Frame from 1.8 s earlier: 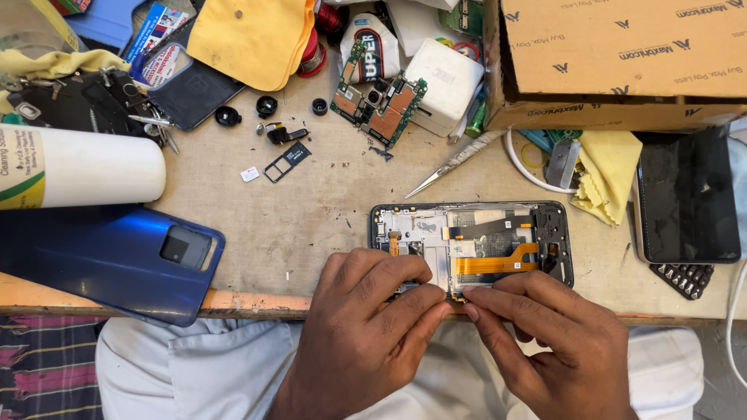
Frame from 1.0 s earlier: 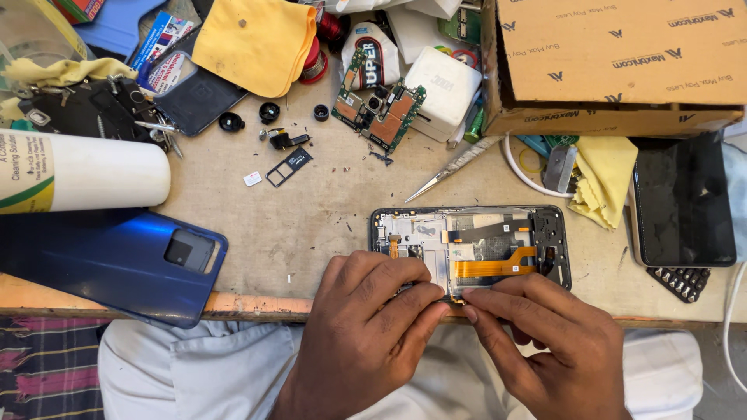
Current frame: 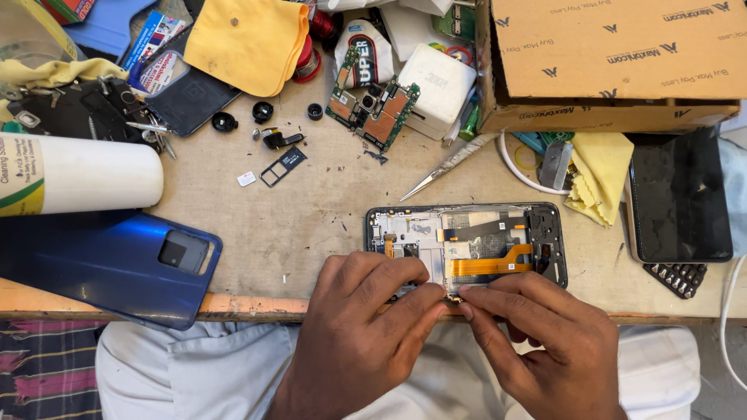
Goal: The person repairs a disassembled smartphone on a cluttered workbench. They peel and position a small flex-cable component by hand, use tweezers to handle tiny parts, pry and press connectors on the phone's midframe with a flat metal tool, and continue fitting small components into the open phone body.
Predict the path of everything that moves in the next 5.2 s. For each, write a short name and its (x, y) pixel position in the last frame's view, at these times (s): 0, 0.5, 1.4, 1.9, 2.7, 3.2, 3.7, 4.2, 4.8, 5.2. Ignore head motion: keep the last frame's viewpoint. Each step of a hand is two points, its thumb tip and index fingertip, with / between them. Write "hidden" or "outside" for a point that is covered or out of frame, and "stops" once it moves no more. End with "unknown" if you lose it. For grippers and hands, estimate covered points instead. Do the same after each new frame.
open phone body with orange flex cable: (466, 250) (465, 250) (471, 251) (466, 251) (466, 261) (460, 257) (460, 270) (464, 272) stops
left hand: (440, 318)/(439, 290) (435, 318)/(442, 288) (433, 316)/(437, 287) (436, 330)/(432, 305) (432, 337)/(425, 315) (428, 332)/(420, 294) (436, 339)/(432, 309) (444, 342)/(439, 309) (445, 342)/(443, 309) (445, 339)/(445, 307)
right hand: (473, 311)/(469, 284) (468, 314)/(469, 287) (478, 318)/(476, 292) (465, 310)/(462, 289) (466, 331)/(462, 301) (465, 340)/(458, 297) (500, 344)/(451, 302) (480, 347)/(456, 304) (485, 329)/(476, 306) (481, 326)/(475, 303)

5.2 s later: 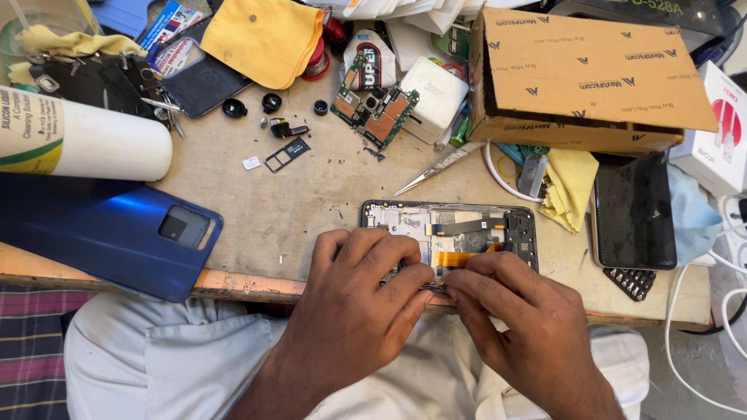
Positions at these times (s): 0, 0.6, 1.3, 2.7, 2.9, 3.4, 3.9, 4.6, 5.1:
metal tweezers: (440, 166) (440, 166) (440, 166) (440, 166) (440, 166) (441, 181) (589, 194) (575, 246) (569, 231)
open phone body with orange flex cable: (447, 245) (447, 243) (445, 241) (452, 247) (459, 254) (476, 261) (479, 238) (478, 228) (473, 223)
left hand: (425, 305)/(427, 275) (420, 301)/(422, 272) (419, 299)/(417, 274) (419, 303)/(431, 277) (417, 310)/(438, 285) (438, 314)/(452, 294) (450, 292)/(453, 273) (449, 285)/(456, 271) (446, 281)/(450, 264)
right hand: (456, 298)/(453, 275) (457, 298)/(452, 277) (448, 297)/(450, 278) (455, 312)/(459, 279) (476, 321)/(490, 276) (471, 195)/(456, 173) (604, 202)/(613, 161) (557, 252)/(578, 203) (512, 262)/(515, 232)

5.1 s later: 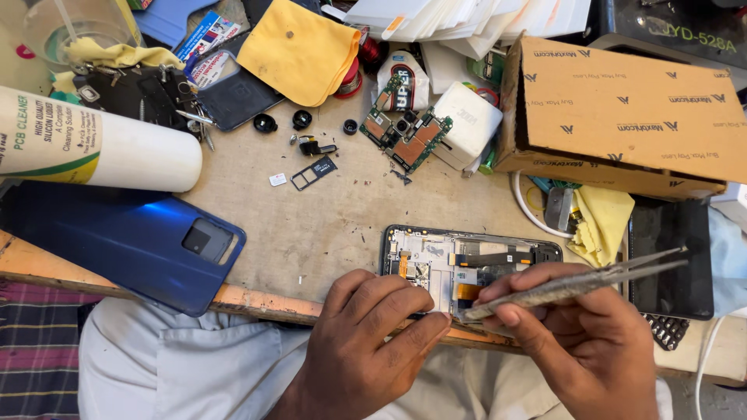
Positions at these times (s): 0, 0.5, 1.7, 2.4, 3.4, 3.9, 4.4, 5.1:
metal tweezers: (574, 286) (569, 297) (579, 278) (573, 289) (569, 324) (574, 313) (574, 321) (583, 315)
open phone body with orange flex cable: (470, 275) (470, 270) (466, 261) (465, 256) (469, 257) stops
left hand: (437, 334)/(441, 319) (428, 328)/(442, 316) (426, 318)/(436, 306) (425, 315)/(434, 302) (434, 318)/(442, 307) (436, 316)/(445, 308) (443, 315)/(441, 305) (437, 316)/(441, 306)
right hand: (510, 319)/(515, 286) (496, 310)/(517, 284) (509, 297)/(528, 275) (493, 300)/(516, 279) (480, 306)/(510, 291) (488, 305)/(516, 289) (483, 305)/(513, 291) (499, 301)/(532, 290)

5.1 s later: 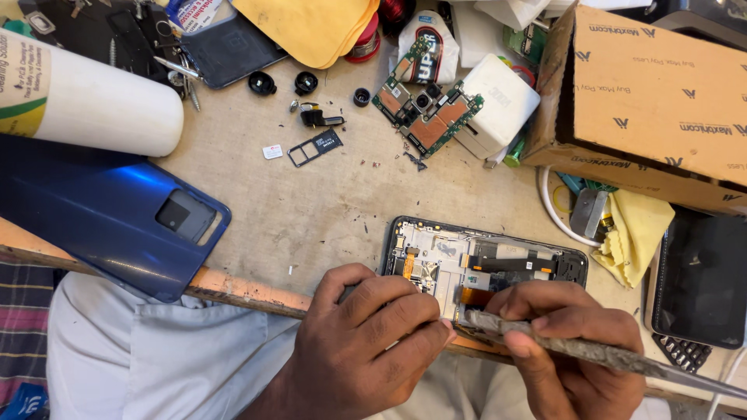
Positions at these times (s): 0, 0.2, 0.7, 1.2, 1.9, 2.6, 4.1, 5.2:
metal tweezers: (603, 355) (601, 359) (596, 362) (637, 334) (655, 335) (590, 248) (647, 323) (647, 323)
open phone body with orange flex cable: (483, 275) (483, 273) (482, 272) (492, 296) (519, 331) (517, 333) (542, 350) (504, 332)
left hand: (436, 341)/(442, 331) (436, 336)/(441, 329) (434, 336)/(442, 326) (449, 359)/(463, 341) (484, 393)/(483, 377) (481, 400)/(476, 377) (502, 405)/(506, 378) (442, 304)/(447, 293)
right hand: (509, 330)/(549, 322) (501, 331)/(543, 316) (495, 328)/(538, 316) (578, 343)/(587, 328) (614, 365)/(611, 349) (559, 299)/(564, 272) outside (542, 313)/(541, 293)

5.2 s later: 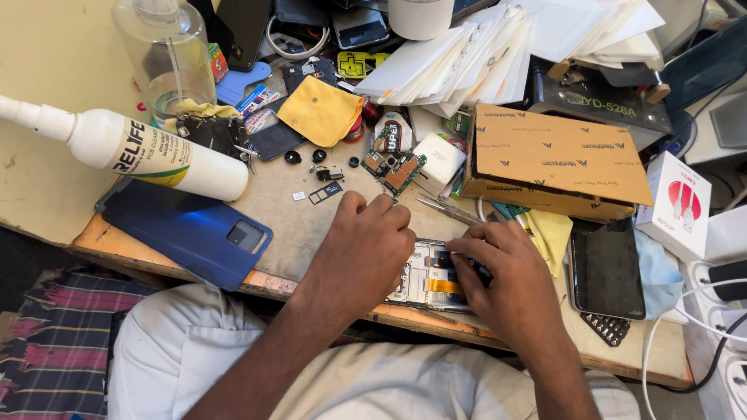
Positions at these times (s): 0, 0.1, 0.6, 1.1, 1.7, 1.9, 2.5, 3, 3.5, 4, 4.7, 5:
left hand: (393, 260)/(396, 253) (393, 264)/(395, 253) (424, 237)/(418, 231) (421, 234)/(422, 225) (397, 232)/(420, 232) (396, 224)/(421, 222) (403, 248)/(406, 239) (423, 231)/(421, 226) (445, 237)/(449, 233) (448, 240)/(466, 216) (400, 230)/(395, 216) (376, 277)/(369, 239)
right hand: (459, 263)/(455, 248) (461, 264)/(456, 248) (464, 269)/(458, 254) (466, 273)/(459, 259) (495, 360)/(625, 289) (485, 352)/(594, 276) (453, 329)/(515, 255) (493, 300)/(560, 244) (438, 304)/(457, 254) (439, 288)/(451, 244) (442, 291)/(448, 246) (445, 292)/(443, 246)

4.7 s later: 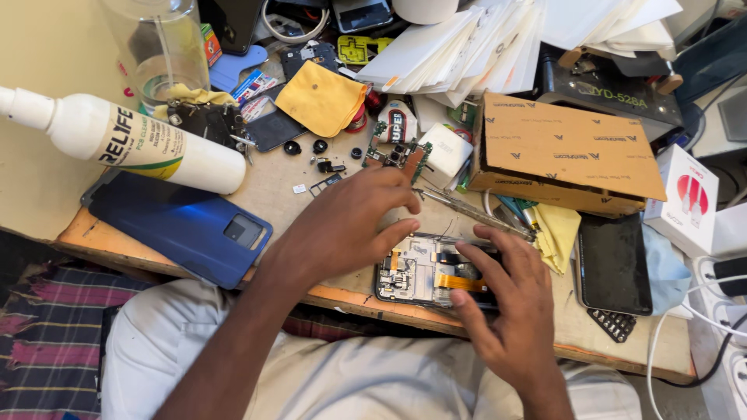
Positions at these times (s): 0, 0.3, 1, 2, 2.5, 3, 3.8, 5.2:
green and copper phone motherboard: (397, 157) (397, 157) (397, 157) (407, 167) (401, 260) (435, 265) (444, 261) (316, 199)
open phone body with orange flex cable: (451, 273) (444, 270) (446, 272) (454, 274) (449, 270) (465, 273) (451, 265) (437, 259)
left hand: (411, 228)/(405, 214) (388, 279)/(379, 238) (414, 301)/(407, 240) (427, 181)/(385, 89) (398, 307)/(418, 180) (432, 310)/(465, 195) (408, 311)/(392, 238) (301, 207)/(291, 157)
right hand: (455, 292)/(462, 245) (458, 293)/(456, 245) (439, 287)/(482, 242) (476, 271)/(490, 247) (477, 267)/(489, 249) (470, 285)/(472, 259) (468, 278)/(469, 257) (390, 238)/(396, 206)

